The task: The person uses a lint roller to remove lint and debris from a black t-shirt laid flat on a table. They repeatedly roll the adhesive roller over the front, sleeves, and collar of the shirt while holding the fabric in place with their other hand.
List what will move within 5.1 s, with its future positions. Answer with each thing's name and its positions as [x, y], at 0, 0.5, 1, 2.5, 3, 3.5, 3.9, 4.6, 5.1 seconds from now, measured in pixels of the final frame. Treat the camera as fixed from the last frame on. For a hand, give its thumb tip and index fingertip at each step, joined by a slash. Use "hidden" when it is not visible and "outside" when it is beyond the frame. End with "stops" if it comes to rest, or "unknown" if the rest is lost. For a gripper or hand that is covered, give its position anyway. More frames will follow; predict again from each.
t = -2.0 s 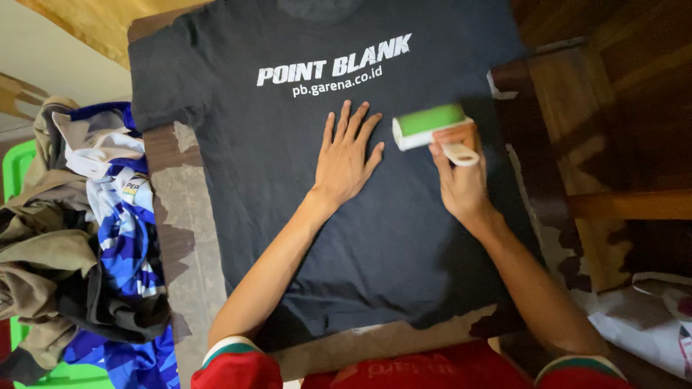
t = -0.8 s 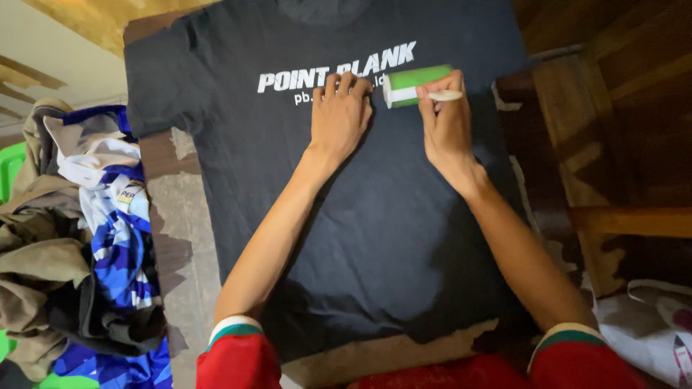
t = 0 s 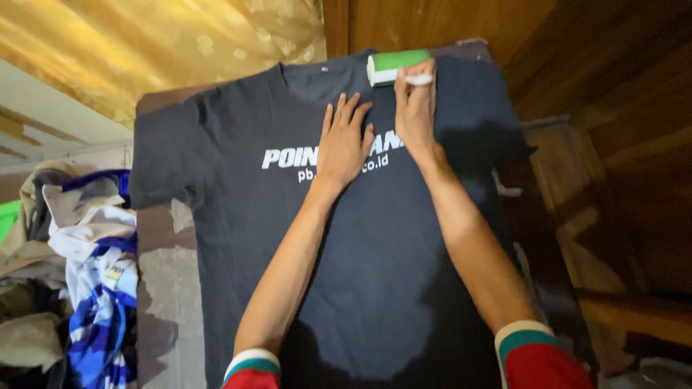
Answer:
green and white lint roller: [398, 68] [399, 61] [395, 60] [396, 58] [396, 68] [396, 74] [397, 72] [395, 77] [400, 106]
right hand: [401, 69]/[409, 73] [391, 83]/[401, 78] [391, 82]/[398, 77] [390, 83]/[395, 76] [394, 80]/[401, 77] [395, 79]/[402, 78] [394, 81]/[401, 78] [397, 77]/[403, 80] [406, 75]/[417, 82]

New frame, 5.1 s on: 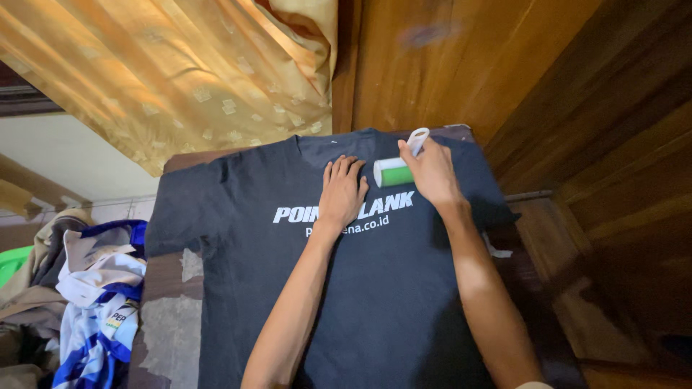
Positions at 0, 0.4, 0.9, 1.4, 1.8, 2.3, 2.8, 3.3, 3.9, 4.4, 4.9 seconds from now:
green and white lint roller: [397, 170] [393, 136] [392, 132] [390, 138] [387, 127] [388, 131] [391, 127] [392, 142] [388, 143] [401, 189] [432, 275]
left hand: [364, 179]/[362, 161] [364, 180]/[362, 162] [364, 181]/[362, 162] [364, 180]/[362, 163] [364, 180]/[361, 163] [390, 196]/[403, 178] [397, 197]/[404, 186] [362, 172]/[362, 164] [357, 176]/[357, 165] [357, 177]/[361, 168] [366, 195]/[366, 170]
right hand: [402, 145]/[411, 151] [388, 153]/[395, 146] [386, 157]/[393, 144] [389, 153]/[393, 148] [386, 154]/[390, 143] [386, 153]/[393, 145] [386, 151]/[394, 142] [396, 149]/[404, 147] [392, 148]/[403, 146] [406, 199]/[416, 197] [438, 301]/[448, 298]

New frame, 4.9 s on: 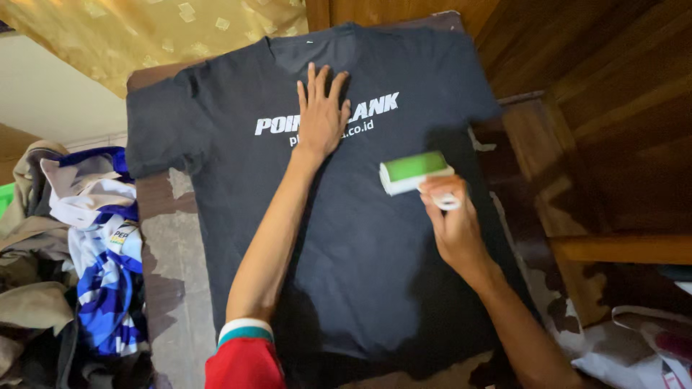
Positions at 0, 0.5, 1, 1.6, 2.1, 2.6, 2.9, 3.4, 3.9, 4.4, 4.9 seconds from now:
green and white lint roller: [417, 174] [405, 111] [428, 174] [436, 174] [430, 173] [438, 172] [434, 178] [435, 180] [439, 183] [442, 171] [424, 130]
left hand: [347, 104]/[344, 74] [360, 133]/[354, 106] [359, 134]/[354, 107] [254, 217]/[236, 200] [170, 287]/[155, 277] [139, 276]/[120, 269] [158, 256]/[129, 246] [403, 156]/[413, 127] [377, 168]/[368, 142] stops
right hand: [424, 199]/[434, 194] [410, 127]/[418, 122] [439, 186]/[446, 182] [442, 180]/[452, 176] [437, 179]/[450, 176] [441, 196]/[451, 186] [434, 220]/[448, 205] [430, 222]/[434, 201] [438, 216]/[439, 196] [445, 203]/[445, 187] [415, 170]/[421, 150]

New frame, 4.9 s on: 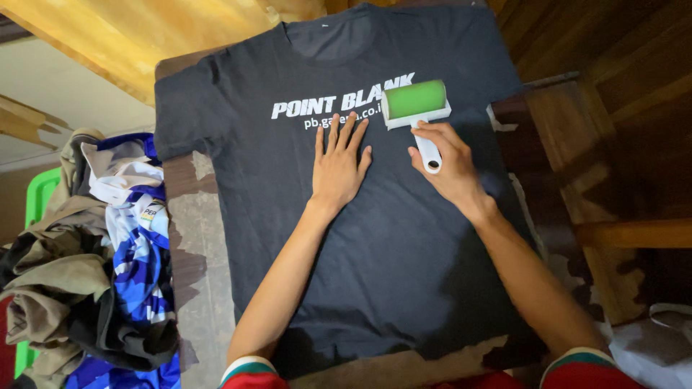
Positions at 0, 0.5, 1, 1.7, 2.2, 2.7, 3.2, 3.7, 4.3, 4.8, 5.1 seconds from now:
green and white lint roller: [417, 108] [414, 106] [421, 119] [426, 134] [425, 131] [422, 116] [416, 112] [420, 117] [432, 152] [433, 159] [459, 166]
left hand: [370, 150]/[364, 121] [369, 151]/[361, 120] [367, 149]/[360, 120] [367, 148]/[363, 118] [368, 150]/[363, 120] [368, 150]/[364, 120] [369, 155]/[365, 127] [355, 184]/[350, 157] [356, 191]/[350, 164] [382, 179]/[377, 147] [379, 170]/[375, 145]
right hand: [408, 151]/[413, 130] [407, 155]/[413, 133] [423, 143]/[431, 133] [427, 157]/[439, 151] [429, 168]/[439, 153] [426, 156]/[429, 140] [414, 154]/[423, 138] [420, 155]/[423, 138] [429, 183]/[436, 171] [438, 197]/[443, 182] [465, 187]/[470, 182]

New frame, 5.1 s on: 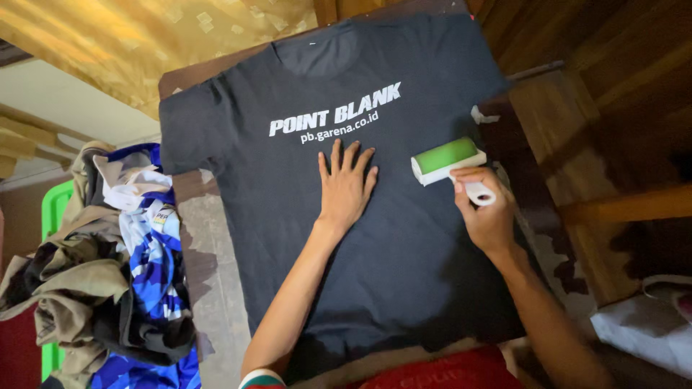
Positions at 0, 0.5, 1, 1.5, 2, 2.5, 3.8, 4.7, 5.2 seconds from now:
green and white lint roller: [450, 163] [412, 84] [400, 40] [396, 27] [393, 8] [378, 29] [370, 21] [403, 70] [483, 181]
left hand: [375, 171]/[370, 147] [370, 111]/[364, 86] [365, 107]/[357, 84] [363, 107]/[354, 84] [363, 103]/[355, 80] [362, 103]/[354, 80] [362, 103]/[353, 80] [369, 119]/[366, 96] [428, 190]/[430, 162]
right hand: [456, 184]/[461, 179] [410, 100]/[419, 99] [394, 44]/[406, 42] [395, 45]/[406, 33] [400, 36]/[406, 28] [395, 37]/[398, 35] [383, 50]/[389, 42] [420, 99]/[429, 94] [501, 171]/[510, 170]

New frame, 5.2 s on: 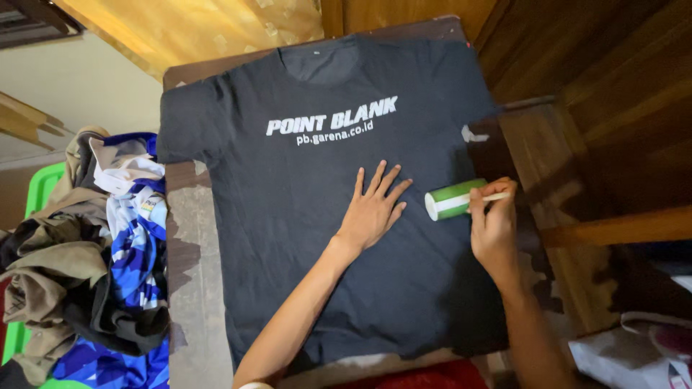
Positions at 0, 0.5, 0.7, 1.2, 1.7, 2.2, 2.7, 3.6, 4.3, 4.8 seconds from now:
green and white lint roller: [456, 200] [465, 196] [460, 181] [456, 144] [462, 173] [481, 234] [474, 209] [455, 173] [411, 168] [411, 169]
left hand: [404, 204]/[409, 177] [403, 207]/[407, 180] [404, 206]/[409, 180] [405, 206]/[410, 180] [404, 205]/[409, 180] [404, 206]/[409, 180] [407, 207]/[411, 182] [405, 209]/[407, 181] [341, 178]/[342, 153] [337, 178]/[337, 154]
right hand: [474, 192]/[483, 192] [479, 205]/[487, 205] [470, 193]/[478, 192] [462, 163]/[469, 162] [470, 201]/[480, 199] [496, 236]/[508, 238] [488, 225]/[497, 226] [469, 183]/[479, 184] [441, 164]/[449, 161] [443, 165]/[451, 162]

